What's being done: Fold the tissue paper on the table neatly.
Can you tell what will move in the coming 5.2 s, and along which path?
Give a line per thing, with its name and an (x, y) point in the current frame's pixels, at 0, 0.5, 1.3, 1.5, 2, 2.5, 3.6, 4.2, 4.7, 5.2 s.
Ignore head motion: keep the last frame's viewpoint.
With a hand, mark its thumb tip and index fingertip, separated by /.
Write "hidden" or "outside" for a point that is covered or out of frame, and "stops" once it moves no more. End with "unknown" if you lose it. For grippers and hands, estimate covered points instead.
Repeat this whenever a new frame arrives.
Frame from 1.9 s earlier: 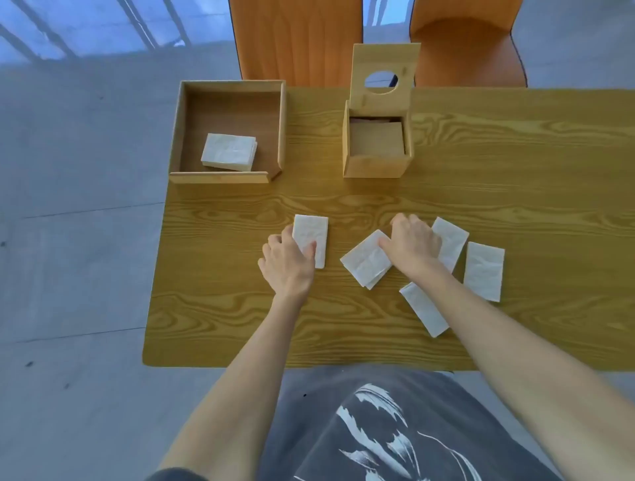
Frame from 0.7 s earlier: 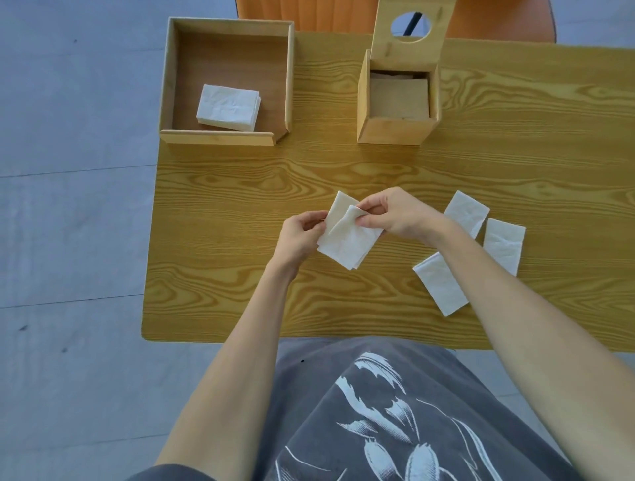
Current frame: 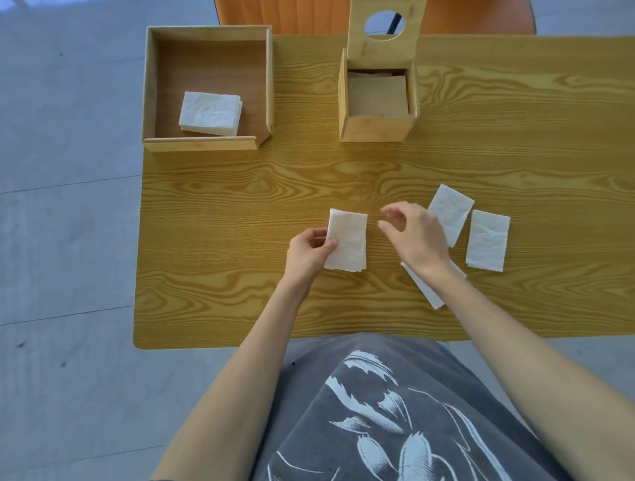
folded white tissue: (345, 241) (365, 251) (368, 255) (368, 255) hidden hidden hidden hidden hidden hidden
folded white tissue: (346, 240) (365, 249) (368, 253) (368, 253) hidden hidden hidden hidden hidden hidden
folded white tissue: (429, 287) (429, 287) (421, 285) (421, 272) (375, 249) (380, 252) (402, 248) hidden hidden hidden
folded white tissue: (488, 240) (488, 240) (488, 240) (488, 240) (488, 240) (488, 240) (499, 217) (391, 242) (387, 240) (380, 236)
left hand: (335, 239)/(330, 233) (354, 249)/(348, 241) (355, 255)/(351, 244) (354, 253)/(351, 245) (354, 245)/(362, 248) (367, 250)/(360, 246) (378, 240)/(377, 240) (380, 234)/(383, 241) (380, 240)/(369, 234) (373, 236)/(362, 231)
right hand: (381, 221)/(384, 209) (426, 263)/(450, 250) (424, 267)/(437, 259) (429, 257)/(428, 249) (380, 237)/(380, 232) (420, 226)/(421, 226) (506, 214)/(508, 212) (393, 235)/(399, 237) (448, 214)/(470, 216) (445, 218)/(456, 217)

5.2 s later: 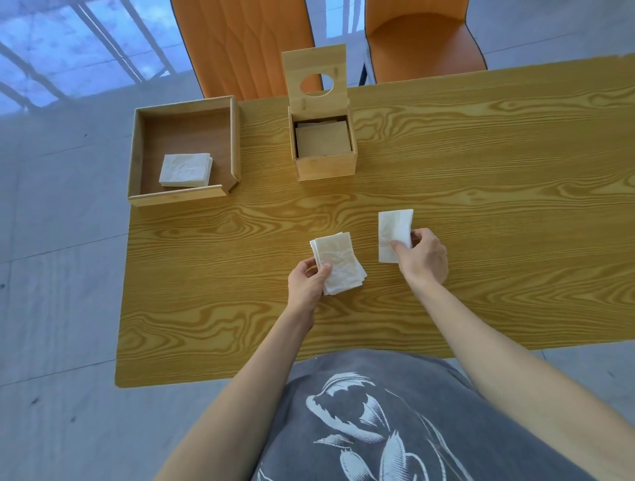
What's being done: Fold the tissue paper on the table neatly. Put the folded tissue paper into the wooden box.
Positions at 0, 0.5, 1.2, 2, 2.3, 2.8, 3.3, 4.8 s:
folded white tissue: (395, 234) (345, 251) (338, 238) (339, 252) (340, 255) (340, 227) (320, 123) (303, 132)
left hand: (329, 262)/(322, 259) (322, 256)/(327, 262) (340, 255)/(332, 240) (328, 271)/(323, 243) (323, 261)/(326, 249) (324, 230)/(317, 216) (296, 115)/(294, 114) (261, 162)/(255, 169)
right hand: (397, 240)/(409, 238) (349, 254)/(356, 250) (347, 251)/(350, 238) (353, 270)/(347, 226) (355, 260)/(352, 239) (355, 231)/(354, 211) (339, 112)/(341, 96) (311, 129)/(309, 130)

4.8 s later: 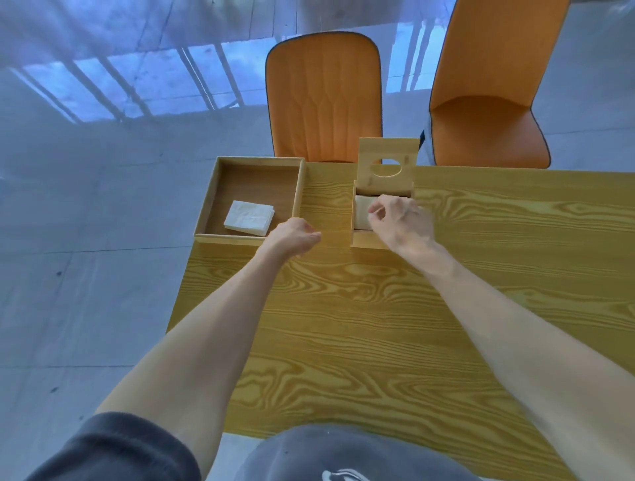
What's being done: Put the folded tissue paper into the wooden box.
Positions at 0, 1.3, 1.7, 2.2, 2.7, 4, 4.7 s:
stack of white tissues: (249, 217) (248, 213) (240, 217) (231, 212) (235, 216) (383, 203) (389, 205)
left hand: (322, 232)/(314, 233) (237, 207)/(226, 202) (236, 212)/(236, 209) (226, 219)/(232, 201) (228, 224)/(235, 219) (360, 198)/(357, 197) (362, 197)/(358, 198)
right hand: (376, 210)/(372, 209) (262, 214)/(268, 210) (254, 217)/(263, 209) (251, 218)/(249, 209) (258, 218)/(257, 212) (404, 201)/(408, 188) (409, 199)/(410, 198)

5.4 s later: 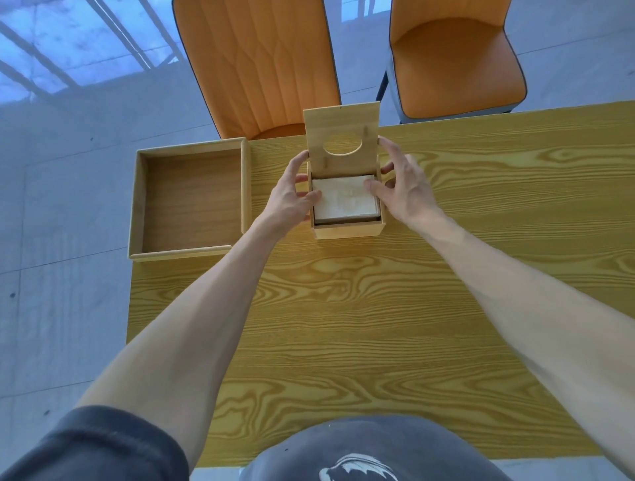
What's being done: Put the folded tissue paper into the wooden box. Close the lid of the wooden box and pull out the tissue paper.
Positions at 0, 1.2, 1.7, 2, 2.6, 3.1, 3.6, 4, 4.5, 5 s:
wooden box lid with oval hole: (342, 142) (349, 193) (347, 203) stops
left hand: (319, 192)/(310, 151) (321, 199)/(313, 192) (324, 216)/(309, 200) (325, 217)/(308, 196) (340, 219)/(306, 186) stops
right hand: (367, 181)/(381, 138) (382, 192)/(388, 179) (378, 212)/(387, 189) (376, 214)/(385, 189) (326, 199)/(329, 194) (334, 198)/(344, 197) (354, 192)/(357, 186) (340, 199)/(345, 193) (350, 188)/(351, 186) (341, 192)/(347, 184)

